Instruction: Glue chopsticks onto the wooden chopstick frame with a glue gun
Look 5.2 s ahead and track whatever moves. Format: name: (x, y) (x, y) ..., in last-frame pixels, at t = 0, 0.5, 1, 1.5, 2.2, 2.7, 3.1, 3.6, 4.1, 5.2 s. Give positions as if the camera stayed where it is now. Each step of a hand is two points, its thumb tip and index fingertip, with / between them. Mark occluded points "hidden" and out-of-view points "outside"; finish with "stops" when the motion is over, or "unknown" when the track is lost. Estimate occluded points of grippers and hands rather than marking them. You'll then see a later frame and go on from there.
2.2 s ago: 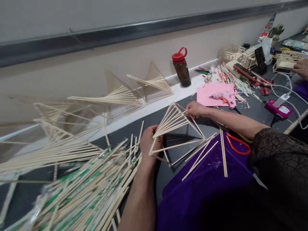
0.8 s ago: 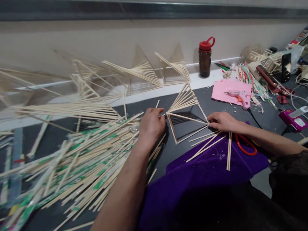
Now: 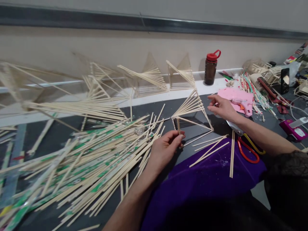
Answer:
wooden chopstick: hidden hidden hidden hidden hidden hidden (127, 115) (131, 104) (100, 113) (121, 133)
left hand: (184, 135)/(184, 135) (183, 137)/(186, 136) (188, 143)/(194, 135) (155, 140)/(163, 133) (142, 129)/(147, 129) (127, 123)/(132, 120) (144, 127)/(149, 127) (133, 116)/(135, 115) (116, 118)/(115, 122) (125, 148)/(130, 145)
right hand: (208, 107)/(206, 99) (210, 103)/(213, 107) (217, 106)/(219, 108) (219, 112)/(225, 119) (203, 152)/(204, 154) (202, 153)/(204, 155) (203, 155)/(205, 157) (205, 155)/(206, 157) (207, 154)/(208, 157) (136, 147)/(140, 143)

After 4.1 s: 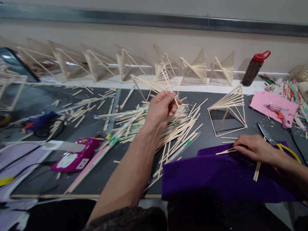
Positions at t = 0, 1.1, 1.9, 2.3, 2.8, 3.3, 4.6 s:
wooden chopstick: (170, 88) (174, 107) (176, 102) (166, 96) (157, 100) (164, 107) (177, 93)
small bunch of wooden chopsticks: hidden hidden hidden (155, 153) (145, 156) (165, 100) (188, 107)
bundle of bare wooden chopsticks: (179, 130) (179, 130) (179, 130) (179, 130) (179, 130) (179, 130) (169, 135)
left hand: (177, 95)/(175, 98) (175, 119)/(177, 118) (167, 106)/(171, 105) (157, 98)/(160, 100) (146, 104)/(150, 105) (155, 114)/(160, 113) (169, 130)/(168, 117)
right hand: (236, 147)/(234, 150) (181, 121)/(182, 120) (182, 133)/(180, 133) (165, 148)/(164, 148) (153, 155)/(156, 155) (163, 107)/(163, 109) (184, 107)/(184, 108)

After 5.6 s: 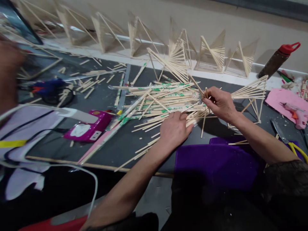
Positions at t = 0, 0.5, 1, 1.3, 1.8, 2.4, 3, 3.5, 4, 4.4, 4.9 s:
wooden chopstick: (198, 87) (198, 85) (200, 81) (183, 90) hidden hidden hidden hidden hidden hidden hidden
small bunch of wooden chopsticks: (206, 106) (208, 110) (204, 114) (203, 117) (206, 118) hidden hidden hidden hidden hidden hidden
bundle of bare wooden chopsticks: (185, 119) (179, 111) (175, 97) (175, 103) stops
wooden chopstick: hidden hidden hidden hidden hidden (201, 137) (201, 137) (201, 137) (201, 137) (201, 137) (207, 134)
left hand: (192, 125)/(186, 118) (185, 110)/(185, 107) (177, 93)/(180, 86) (178, 97)/(179, 85) (155, 99)/(157, 93) (161, 102)/(166, 103) (156, 101)/(161, 100) (127, 88)/(132, 89) (131, 95)/(136, 97) (171, 113)/(170, 113) (149, 103)/(154, 109)
right hand: (203, 100)/(205, 102) (203, 99)/(204, 101) (204, 95)/(204, 98) (194, 93)/(193, 93) (204, 107)/(202, 105) (203, 122)/(205, 120) (159, 143)/(159, 143) (172, 134)/(174, 135) (193, 122)/(193, 121) (201, 116)/(199, 115) (213, 131)/(208, 130)

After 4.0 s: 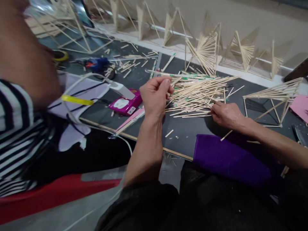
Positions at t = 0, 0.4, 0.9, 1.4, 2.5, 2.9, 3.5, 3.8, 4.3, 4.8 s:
wooden chopstick: (230, 132) (230, 132) (228, 126) (221, 117) (272, 145) (267, 148) (269, 153) (262, 152) (295, 137) (304, 93)
left hand: (169, 78)/(171, 81) (200, 100)/(198, 100) (184, 88)/(185, 94) (197, 95)/(195, 97) (281, 141)/(269, 147) (276, 145)/(265, 152) (280, 146)/(272, 152) (276, 149)/(268, 156) (278, 139)/(274, 147) (261, 87)/(256, 91)
right hand: (214, 113)/(213, 113) (223, 108)/(220, 108) (231, 126)/(225, 125) (222, 113)/(220, 111) (275, 127)/(269, 127) (270, 133)/(268, 134) (275, 135)/(277, 139) (274, 150)/(272, 149) outside outside

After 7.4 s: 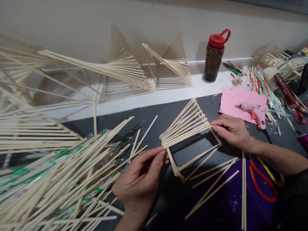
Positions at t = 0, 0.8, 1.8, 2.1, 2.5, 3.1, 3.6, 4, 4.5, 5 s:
scissors with red and yellow handles: (261, 173) (261, 173) (261, 173) (261, 173) (264, 165) (257, 153) outside (263, 217) (246, 216) (243, 218)
wooden chopstick: (188, 137) (189, 137) outside outside (207, 214) (206, 213) outside outside outside outside
right hand: (213, 127)/(207, 130) (213, 129)/(208, 131) outside outside (270, 183)/(265, 166) (269, 168)/(262, 146) outside/(293, 190) outside/(256, 205) outside/(239, 210) outside/(234, 212)

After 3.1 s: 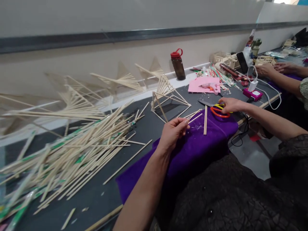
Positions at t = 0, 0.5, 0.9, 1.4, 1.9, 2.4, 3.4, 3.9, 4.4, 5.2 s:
scissors with red and yellow handles: (215, 108) (214, 94) (199, 115) (197, 126) (195, 126) (199, 128) stops
left hand: (191, 121)/(188, 123) (180, 117)/(178, 119) (173, 116)/(171, 118) (178, 124)/(176, 122) (179, 124)/(178, 123) (181, 126)/(180, 125) (181, 123)/(181, 124) (185, 125)/(184, 126) stops
right hand: (222, 112)/(219, 104) (216, 112)/(210, 98) (203, 135)/(193, 110) (202, 146)/(192, 123) (198, 148)/(189, 124) (201, 135)/(190, 125) (198, 144)/(193, 125) (196, 142)/(189, 124) (201, 133)/(190, 124) (197, 143)/(191, 125)

